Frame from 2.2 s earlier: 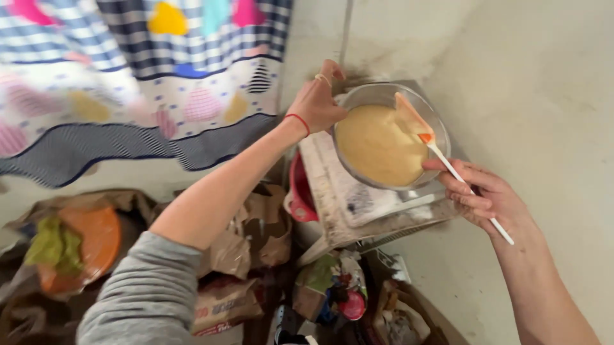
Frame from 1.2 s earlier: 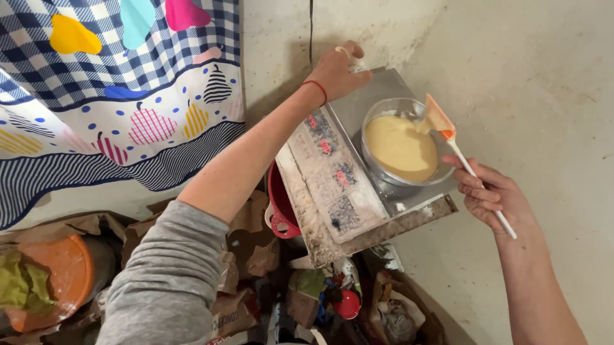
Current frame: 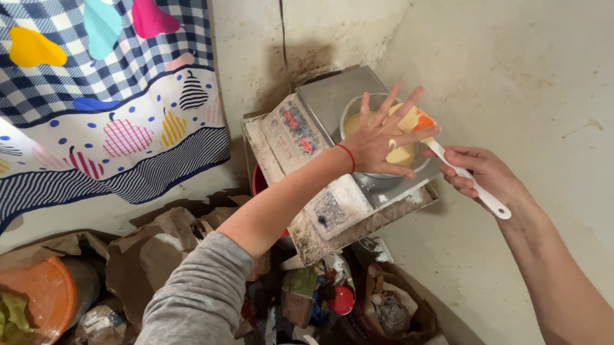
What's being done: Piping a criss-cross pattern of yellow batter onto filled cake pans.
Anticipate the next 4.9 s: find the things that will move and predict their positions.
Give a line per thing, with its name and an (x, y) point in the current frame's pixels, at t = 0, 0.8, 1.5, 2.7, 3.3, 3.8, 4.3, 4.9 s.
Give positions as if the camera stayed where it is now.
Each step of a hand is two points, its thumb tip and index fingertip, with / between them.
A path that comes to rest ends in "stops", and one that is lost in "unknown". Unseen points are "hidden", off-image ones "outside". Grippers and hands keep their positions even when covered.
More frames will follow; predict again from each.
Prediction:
orange spatula with white handle: (446, 158) (447, 159) (433, 162) (442, 134) (434, 138) (421, 131) (444, 137) (421, 152)
left hand: (414, 180)/(439, 134) (397, 172)/(409, 119) (402, 85)/(393, 77) (411, 103)/(414, 100) (401, 96)/(394, 106) (399, 95)/(400, 99) (401, 82)/(406, 115) (414, 102)/(413, 92)
right hand: (448, 153)/(430, 155) (457, 162)/(438, 161) (439, 171)/(425, 168) (458, 151)/(447, 139) (443, 153)/(434, 141) (427, 144)/(416, 139) (455, 151)/(444, 150) (428, 155)/(413, 152)

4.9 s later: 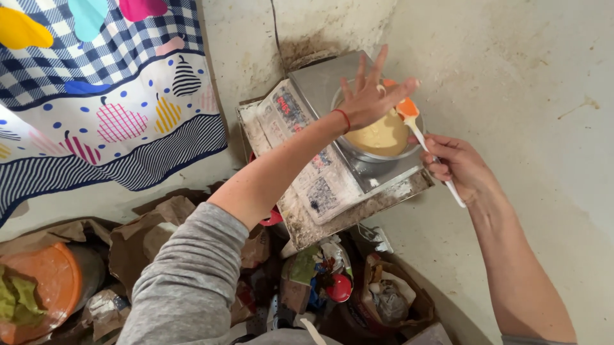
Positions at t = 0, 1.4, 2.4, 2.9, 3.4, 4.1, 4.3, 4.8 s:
orange spatula with white handle: (421, 140) outside outside outside outside outside outside outside
left hand: (412, 88)/(413, 78) outside outside outside outside outside outside unknown
right hand: (428, 142)/(412, 140) (19, 344)/outside outside outside outside outside outside outside

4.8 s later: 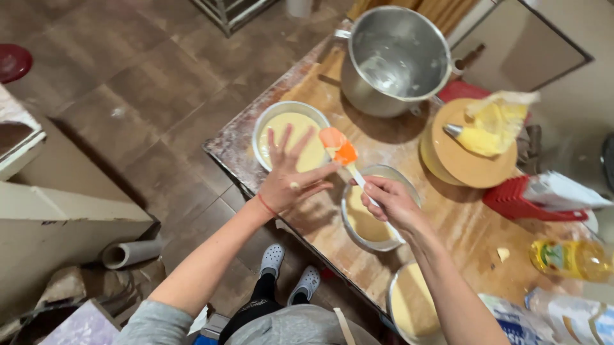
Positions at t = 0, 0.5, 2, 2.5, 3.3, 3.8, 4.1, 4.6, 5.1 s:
orange spatula with white handle: (355, 172) (324, 169) (339, 171) (356, 162) (327, 154) (334, 154) (331, 161) stops
left hand: (330, 185)/(335, 159) (314, 163)/(326, 146) (294, 138)/(301, 140) (302, 132)/(300, 126) (283, 120)/(287, 127) (307, 154)/(297, 117) (292, 154)/(301, 99) (285, 137)/(287, 120) (298, 142)/(300, 136)
right hand: (366, 186)/(352, 182) (328, 173)/(318, 171) (356, 181)/(341, 177) (369, 178)/(363, 163) (340, 171)/(336, 157) (346, 172)/(343, 159) (346, 183)/(340, 164) (338, 182)/(333, 162) (342, 175)/(336, 161)

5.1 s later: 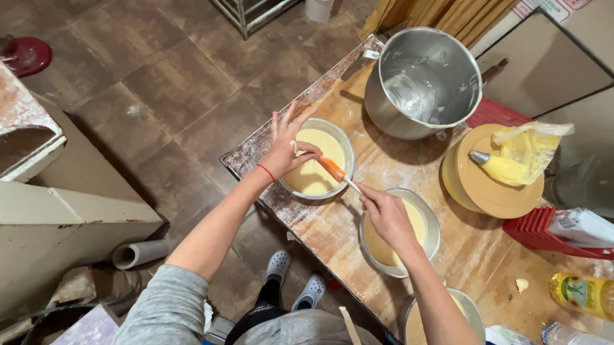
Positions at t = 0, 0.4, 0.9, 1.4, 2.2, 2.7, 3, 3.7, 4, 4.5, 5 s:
orange spatula with white handle: (349, 182) (355, 178) (348, 166) (339, 158) (344, 186) (349, 180) (355, 177) (350, 174) (341, 167) (353, 160) (353, 170)
left hand: (317, 160)/(319, 155) (324, 151)/(325, 146) (324, 147)/(327, 146) (323, 150)/(325, 154) (293, 136)/(326, 148) (318, 142)/(317, 136) (327, 146)/(328, 144) (305, 121)/(318, 143) (302, 116)/(304, 125) (304, 113)/(312, 128) (299, 114)/(304, 118)
right hand: (362, 198)/(356, 182) (369, 194)/(363, 178) (357, 185)/(355, 168) (345, 177)/(345, 160) (355, 211)/(353, 189) (363, 202)/(358, 182) (367, 198)/(362, 179) (366, 195)/(359, 178) (350, 176)/(347, 172) (366, 170)/(360, 163) (364, 176)/(361, 171)

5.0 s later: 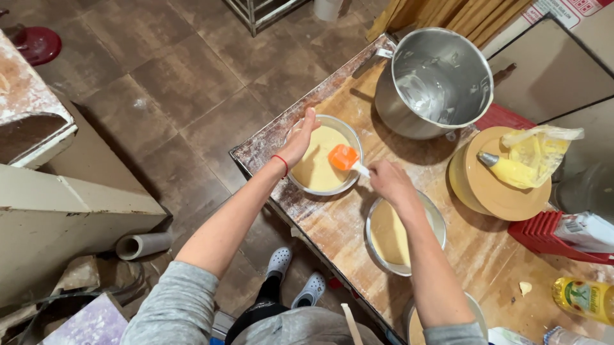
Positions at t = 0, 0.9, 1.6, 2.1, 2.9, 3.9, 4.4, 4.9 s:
orange spatula with white handle: (361, 169) (395, 194) (470, 119) hidden hidden hidden hidden hidden
left hand: (310, 111)/(313, 115) (337, 125)/(348, 130) (386, 137)/(391, 129) (578, 301)/(569, 289) outside unknown
right hand: (372, 174)/(369, 170) (396, 204)/(383, 203) (459, 111)/(472, 85) outside outside outside outside outside

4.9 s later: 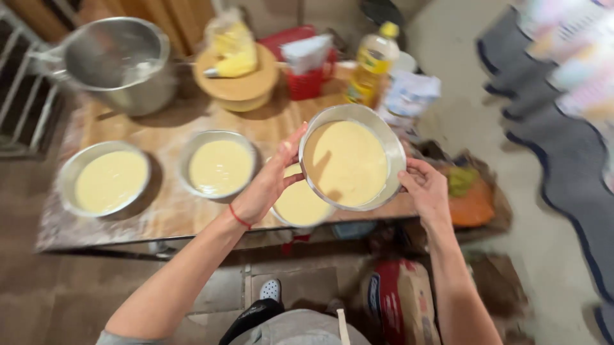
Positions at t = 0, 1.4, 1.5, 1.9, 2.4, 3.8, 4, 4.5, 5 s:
round metal cake pan with batter: (351, 158) (279, 126) stops
piping bag of yellow batter: (233, 50) (244, 54) (249, 56) (247, 34) (224, 51) (195, 105) (193, 115) (187, 121) (189, 124)
left hand: (282, 144)/(306, 126) (211, 104)/(220, 101) (191, 101)/(213, 97) (154, 92)/(176, 91) (232, 124)/(206, 75) (197, 183)/(216, 171) (196, 177)/(208, 165) (193, 172)/(205, 159) (190, 172)/(204, 160)
right hand: (402, 174)/(401, 163) (260, 57)/(272, 64) (255, 55)/(269, 59) (254, 38)/(260, 27) (243, 58)/(240, 57) (224, 113)/(222, 135) (220, 117)/(219, 138) (214, 118)/(218, 140) (215, 121)/(218, 142)

